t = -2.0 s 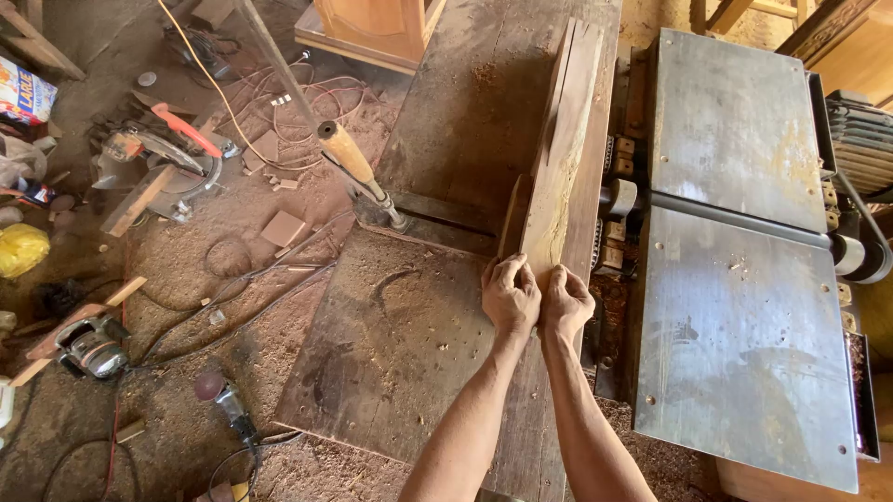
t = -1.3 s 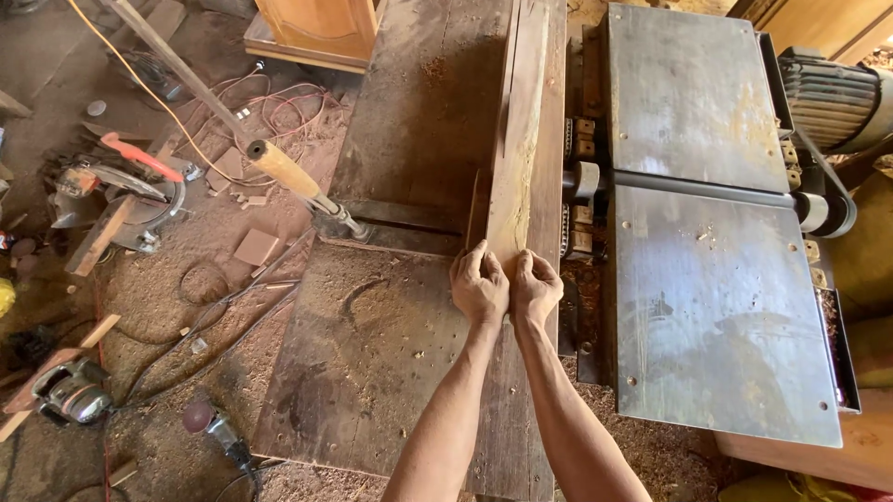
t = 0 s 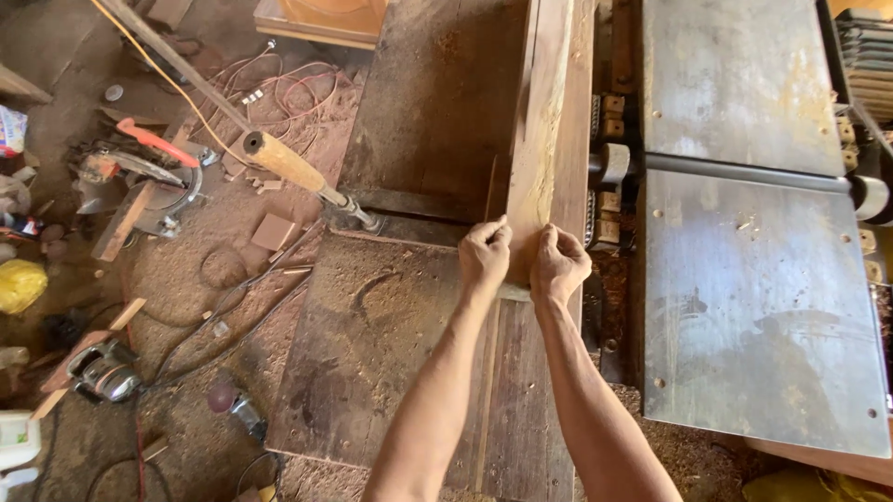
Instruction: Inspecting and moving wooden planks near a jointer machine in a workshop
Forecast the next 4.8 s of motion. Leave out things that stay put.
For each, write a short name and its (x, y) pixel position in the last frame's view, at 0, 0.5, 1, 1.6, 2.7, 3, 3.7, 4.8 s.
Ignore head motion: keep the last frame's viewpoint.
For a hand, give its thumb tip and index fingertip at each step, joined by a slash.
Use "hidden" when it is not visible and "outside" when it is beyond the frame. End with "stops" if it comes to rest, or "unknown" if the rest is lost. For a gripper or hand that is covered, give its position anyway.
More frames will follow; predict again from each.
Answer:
thick rough-edged wooden plank: (540, 132) (540, 137) (540, 133) (542, 122) (544, 115) (545, 113) (544, 109) (547, 90)
left hand: (504, 225)/(509, 216) (510, 223)/(510, 218) (510, 214)/(510, 212) (512, 211)/(511, 208) (511, 203)/(511, 198) (511, 204)/(511, 198) (511, 200)/(512, 191) (512, 184)/(514, 177)
right hand: (546, 227)/(546, 227) (547, 220)/(548, 221) (548, 214)/(549, 215) (548, 209)/(549, 209) (549, 194)/(548, 196) (546, 190)/(546, 190) (547, 178)/(548, 178) (548, 158)/(548, 158)

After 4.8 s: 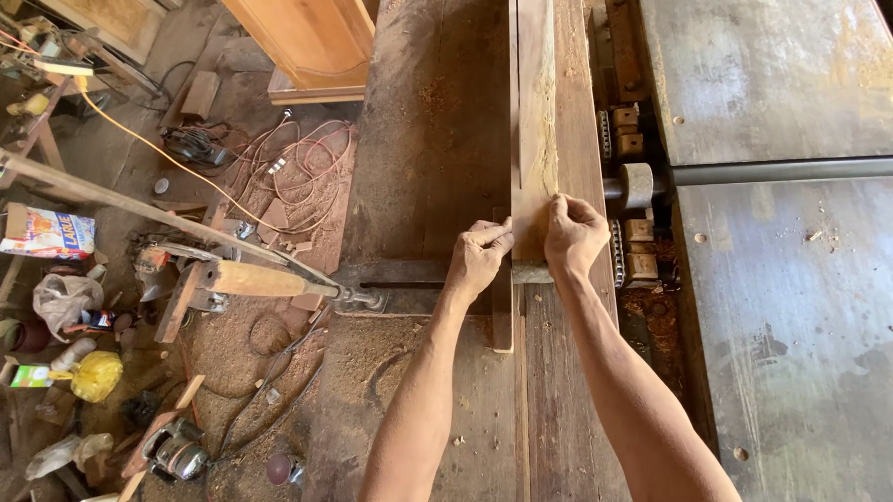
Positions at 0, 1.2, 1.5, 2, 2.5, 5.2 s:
thick rough-edged wooden plank: (534, 125) (534, 109) (532, 91) (537, 63) (541, 85) (576, 463)
thin sawn wooden board: hidden hidden hidden (518, 58) (520, 81) outside
left hand: (515, 233)/(516, 224) (512, 213)/(513, 199) (510, 197)/(513, 183) (510, 187)/(514, 176) (513, 240)/(513, 218) outside
right hand: (551, 197)/(552, 195) (550, 171)/(550, 168) (546, 157)/(547, 153) (547, 143)/(547, 134) (553, 179)/(552, 168) unknown

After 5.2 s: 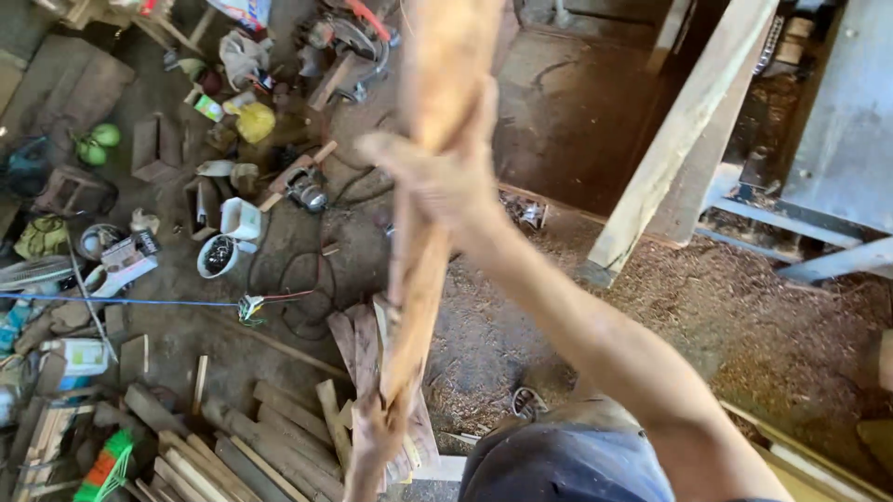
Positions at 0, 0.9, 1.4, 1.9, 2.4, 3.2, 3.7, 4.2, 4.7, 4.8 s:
thick rough-edged wooden plank: (681, 132) (681, 132) (697, 115) (696, 119) (694, 127) (687, 144) (716, 198) stops
thin sawn wooden board: (430, 209) (574, 255) (609, 222) (621, 183) (629, 171) (618, 193) (526, 333) (500, 316) (464, 466) (445, 464)
right hand: (368, 152)/(475, 81) (578, 198)/(620, 170) (633, 193)/(690, 183) (640, 191)/(678, 189) (639, 191)/(675, 189) (634, 208)/(675, 202) (516, 318)/(515, 324) (485, 388)/(479, 381) (575, 387)/(579, 385) (616, 379)/(622, 380)

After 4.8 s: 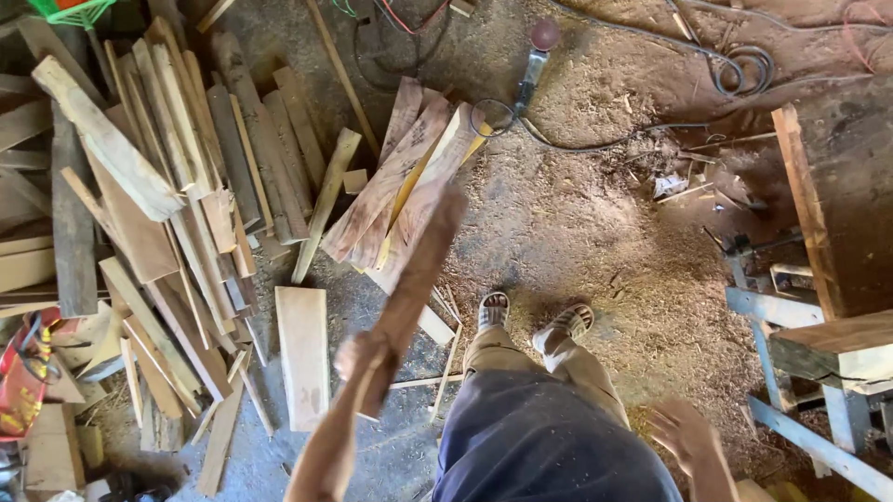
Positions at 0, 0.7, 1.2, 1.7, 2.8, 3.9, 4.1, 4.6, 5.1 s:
thick rough-edged wooden plank: (844, 356) (844, 356) outside (743, 334) (799, 305) (825, 296) (838, 296) (848, 294) (851, 286)
thin sawn wooden board: (414, 293) (419, 168) stops
left hand: (373, 329)/(365, 341) (783, 333)/(769, 297) (824, 394)/(809, 330) (590, 384)/(627, 337) (739, 405)/(721, 346) (766, 386)/(743, 328) (774, 385)/(748, 328) (805, 383)/(785, 332) (808, 376)/(793, 327)
right hand: (670, 400)/(662, 399) (889, 390)/(889, 389) (883, 331)/outside (735, 360)/(710, 343) outside outside outside outside outside

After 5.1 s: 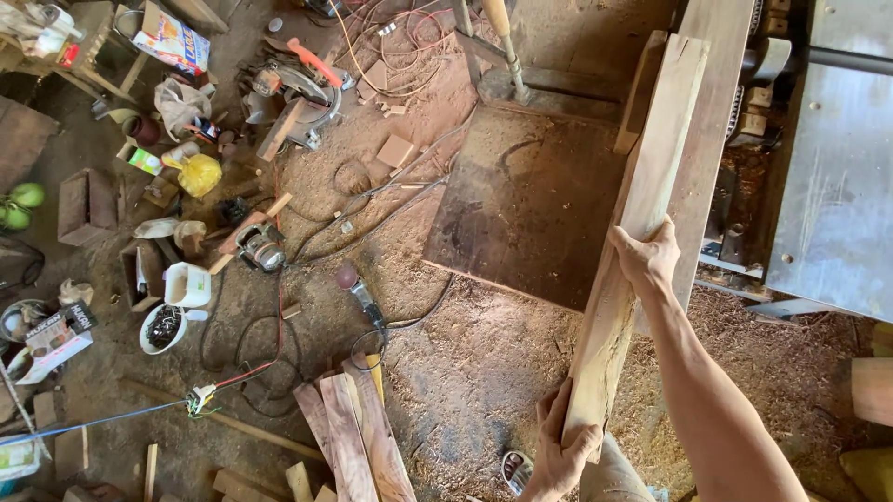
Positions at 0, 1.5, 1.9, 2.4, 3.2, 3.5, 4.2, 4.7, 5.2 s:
thick rough-edged wooden plank: (636, 237) (642, 220) (643, 212) (645, 206) (652, 191) (649, 188) (648, 180) (648, 177) (650, 173)
left hand: (594, 429)/(571, 380) (606, 408)/(585, 358) (606, 400)/(585, 350) (608, 387)/(587, 340) (611, 368)/(591, 324) (612, 359)/(595, 318) (606, 348)/(593, 310) (607, 340)/(594, 302) (609, 335)/(595, 298)
right hand: (617, 232)/(642, 224) (623, 212)/(648, 211) (625, 206)/(652, 210) (627, 198)/(652, 198) (630, 186)/(658, 189) (632, 182)/(657, 177) (633, 175)/(657, 173) (634, 172)/(656, 169) (635, 168)/(659, 168)

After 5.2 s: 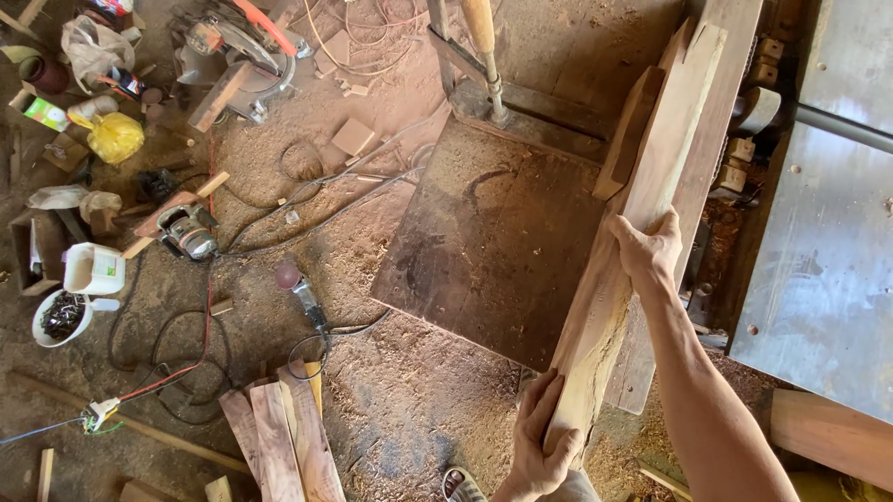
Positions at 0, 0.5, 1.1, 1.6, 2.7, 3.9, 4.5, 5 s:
thick rough-edged wooden plank: (635, 237) (635, 230) (635, 221) (637, 217) (619, 289) (619, 314) (633, 261) (650, 223)
left hand: (576, 431)/(562, 376) (577, 423)/(563, 371) (577, 409)/(564, 361) (580, 400)/(567, 355) (547, 479)/(537, 455) outside/(534, 475) (570, 450)/(543, 403) (584, 399)/(571, 365)
right hand: (616, 222)/(640, 224) (617, 216)/(639, 212) (619, 208)/(643, 209) (621, 203)/(646, 204) (593, 290)/(633, 265) (597, 301)/(632, 277) (611, 255)/(636, 249) (627, 209)/(652, 208)

